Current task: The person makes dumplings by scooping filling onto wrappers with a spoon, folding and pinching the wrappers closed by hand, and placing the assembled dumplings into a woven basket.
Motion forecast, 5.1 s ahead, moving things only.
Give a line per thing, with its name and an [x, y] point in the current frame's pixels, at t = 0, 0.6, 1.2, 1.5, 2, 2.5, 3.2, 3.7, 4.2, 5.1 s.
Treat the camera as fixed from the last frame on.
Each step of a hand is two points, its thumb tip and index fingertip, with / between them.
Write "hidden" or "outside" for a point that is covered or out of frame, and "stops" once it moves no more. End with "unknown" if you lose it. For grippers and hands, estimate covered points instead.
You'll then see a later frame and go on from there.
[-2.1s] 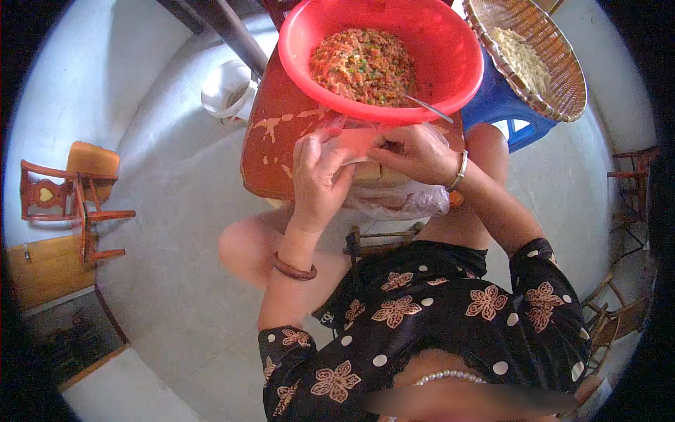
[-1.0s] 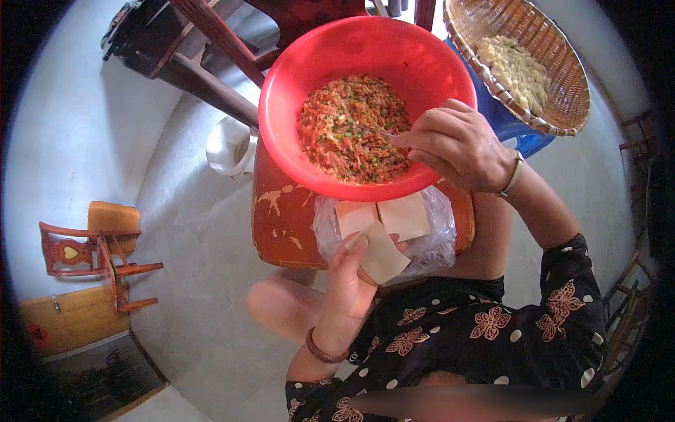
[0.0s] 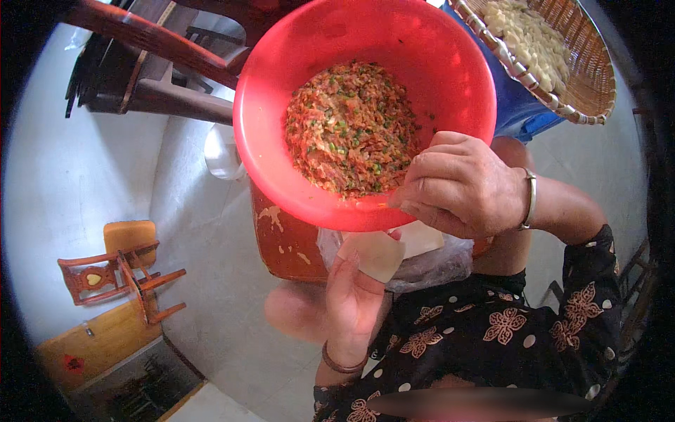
metal spoon: [384, 203] [395, 208] [404, 268] [412, 276] [414, 178] [423, 197] stops
square dumpling wrapper: [373, 254] [367, 257] [363, 263] [370, 273] [372, 265] [397, 262] [416, 266] [430, 267] [418, 270] [425, 263]
left hand: [350, 256]/[364, 223] [339, 254]/[353, 222] [317, 256]/[356, 226] [329, 264]/[367, 244] [340, 261]/[366, 236] [360, 257]/[393, 232] [415, 276]/[417, 248] [421, 280]/[420, 254] [414, 270]/[409, 261] [418, 269]/[413, 260]
right hand: [415, 212]/[404, 200] [437, 231]/[433, 217] [470, 280]/[452, 277] [483, 269]/[461, 281] [460, 214]/[444, 205] [464, 249]/[449, 241] [433, 274]/[426, 258] [432, 274]/[423, 266] [432, 276]/[429, 267] [436, 270]/[430, 259]

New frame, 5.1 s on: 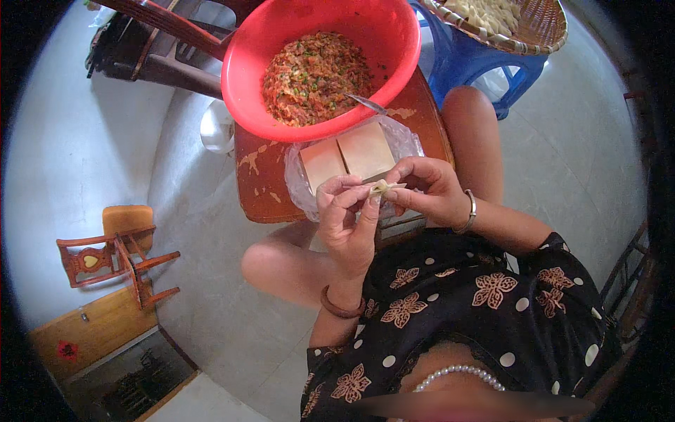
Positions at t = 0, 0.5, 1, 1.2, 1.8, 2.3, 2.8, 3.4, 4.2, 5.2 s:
square dumpling wrapper: [382, 189] [395, 192] [387, 184] [390, 188] [489, 57] [508, 40] hidden hidden hidden hidden
left hand: [374, 196]/[367, 183] [388, 201]/[385, 186] [376, 184]/[383, 175] [378, 187]/[389, 182] [362, 195]/[373, 176] [349, 203]/[356, 190] [303, 206]/[314, 200] [310, 213]/[331, 220] [352, 192]/[344, 179] [368, 186]/[364, 177]
right hand: [394, 198]/[388, 187] [398, 200]/[394, 182] [397, 191]/[397, 178] [396, 192]/[391, 174] [497, 61]/[502, 59] [510, 42]/[521, 44] [511, 39]/[508, 29] [380, 176]/[382, 163] [390, 172]/[388, 160] [391, 161]/[392, 153]

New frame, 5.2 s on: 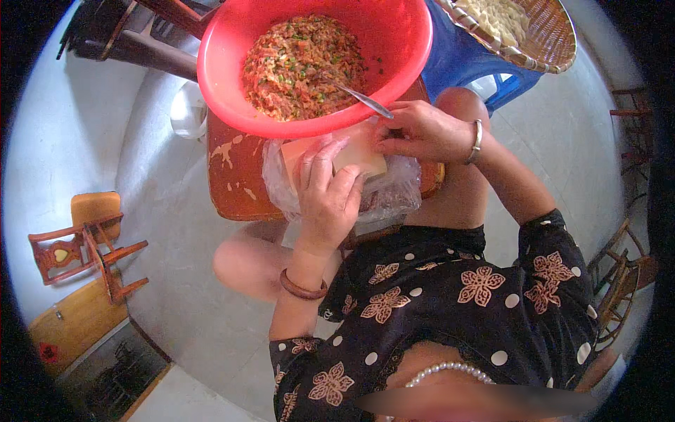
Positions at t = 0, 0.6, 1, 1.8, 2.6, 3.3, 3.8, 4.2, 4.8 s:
metal spoon: [356, 96] [356, 96] [356, 96] [356, 96] [356, 96] [339, 60] [302, 84] [325, 106] [358, 73]
square dumpling wrapper: [361, 153] [361, 153] [361, 153] [360, 147] [347, 151] [360, 198] [332, 189] [315, 183] [314, 186]
left hand: [360, 176]/[357, 168] [356, 163]/[352, 155] [357, 173]/[355, 159] [361, 170]/[362, 161] [327, 168]/[326, 159] [325, 190]/[342, 171] [300, 183]/[317, 161] [274, 185]/[291, 156] [283, 180]/[286, 145]
right hand: [387, 151]/[387, 142] [388, 169]/[387, 155] [385, 162]/[387, 153] [384, 157]/[385, 150] [396, 165]/[400, 151] [381, 79]/[357, 63] [348, 101]/[319, 81] [364, 121]/[344, 105] [388, 43]/[375, 64]

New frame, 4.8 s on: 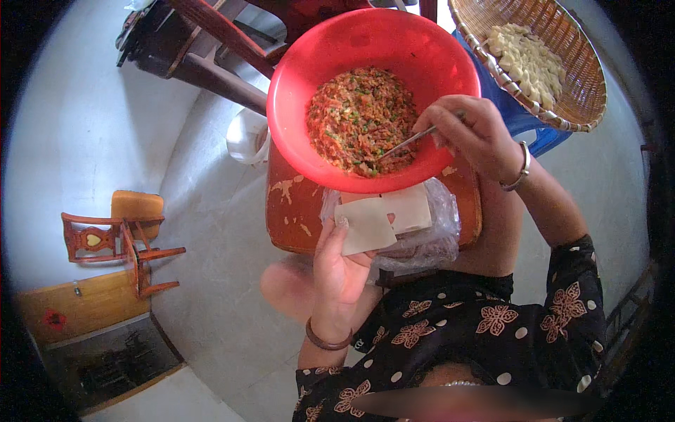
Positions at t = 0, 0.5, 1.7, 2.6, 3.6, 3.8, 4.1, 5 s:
metal spoon: [409, 140] [409, 200] [415, 155] [418, 163] stops
square dumpling wrapper: [365, 226] [377, 223] [382, 228] [401, 239] [400, 241] [403, 245] [403, 244] [416, 230]
left hand: [341, 220]/[344, 190] [349, 219]/[365, 190] [356, 226]/[375, 202] [394, 237]/[401, 216] [406, 245]/[399, 228] [404, 243]/[407, 234] [407, 247]/[394, 224] [413, 240]/[414, 228]
right hand: [433, 117]/[423, 131] [481, 166]/[458, 177] [446, 177]/[432, 161] [424, 238]/[418, 216] [419, 239]/[421, 228] [420, 249]/[420, 239] [419, 251]/[415, 236] [422, 234]/[426, 224]

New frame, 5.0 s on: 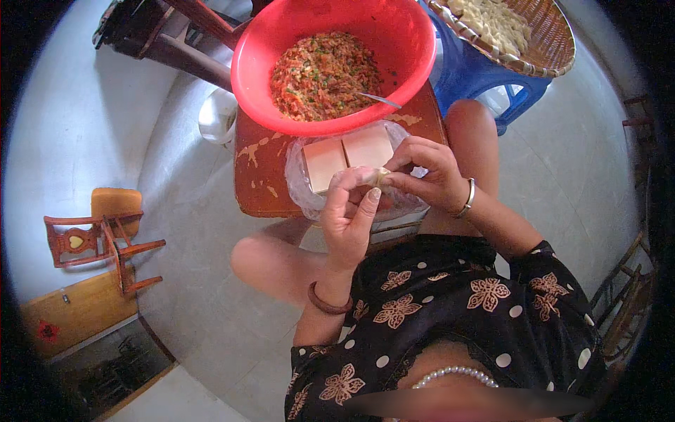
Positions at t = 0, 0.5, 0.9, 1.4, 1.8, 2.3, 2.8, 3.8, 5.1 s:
metal spoon: [374, 98] [374, 98] [374, 98] [374, 98] [374, 98] [374, 98] [374, 98] [374, 98] [341, 84]
square dumpling wrapper: [379, 178] [378, 181] [387, 179] [382, 179] [387, 179] [531, 32] hidden hidden hidden
square dumpling wrapper: [367, 147] [367, 147] [367, 147] [367, 147] [367, 147] [367, 147] [367, 147] [354, 142] [311, 188]
left hand: [376, 188]/[376, 176] [370, 186]/[373, 179] [385, 193]/[388, 181] [371, 177]/[378, 172] [363, 181]/[377, 160] [324, 191]/[342, 162] [301, 203]/[318, 178] [369, 207]/[369, 194] [314, 187]/[330, 173]
right hand: [386, 183]/[390, 171] [387, 187]/[396, 178] [390, 185]/[398, 176] [392, 187]/[397, 178] [395, 183]/[388, 161] [531, 35]/[540, 43] [518, 46]/[521, 45] [376, 158]/[375, 147] [378, 111]/[357, 96]

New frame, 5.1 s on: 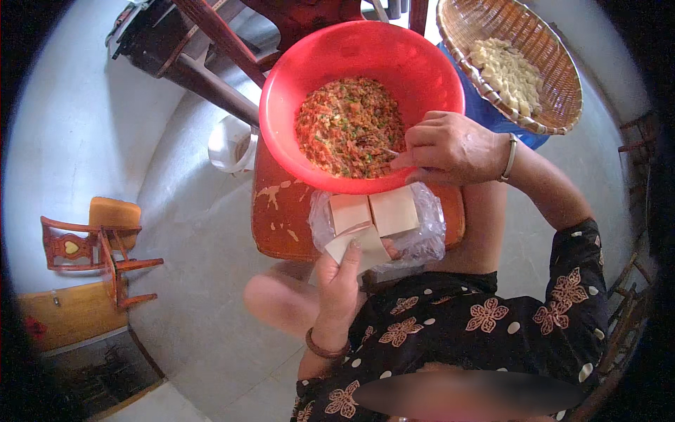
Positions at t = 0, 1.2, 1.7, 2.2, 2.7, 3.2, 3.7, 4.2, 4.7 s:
metal spoon: [388, 152] [359, 163] [367, 180] [377, 168] [379, 233] [392, 239] [376, 170] [394, 169] [394, 169]
square dumpling wrapper: [359, 249] [368, 239] [360, 233] [341, 227] [351, 233] [347, 251] [376, 245] [391, 231] [404, 254]
left hand: [358, 244]/[368, 228] [356, 237]/[374, 222] [339, 231]/[360, 215] [314, 214]/[335, 197] [316, 214]/[353, 202] [317, 226]/[348, 216] [358, 239]/[376, 224] [357, 219]/[382, 213] [408, 255]/[406, 233]
right hand: [419, 179]/[402, 163] [396, 177]/[381, 162] [396, 190]/[383, 178] [421, 164]/[404, 168] [445, 243]/[418, 244] [461, 245]/[433, 252] [397, 185]/[386, 166] [435, 238]/[416, 232] [411, 249]/[410, 235]

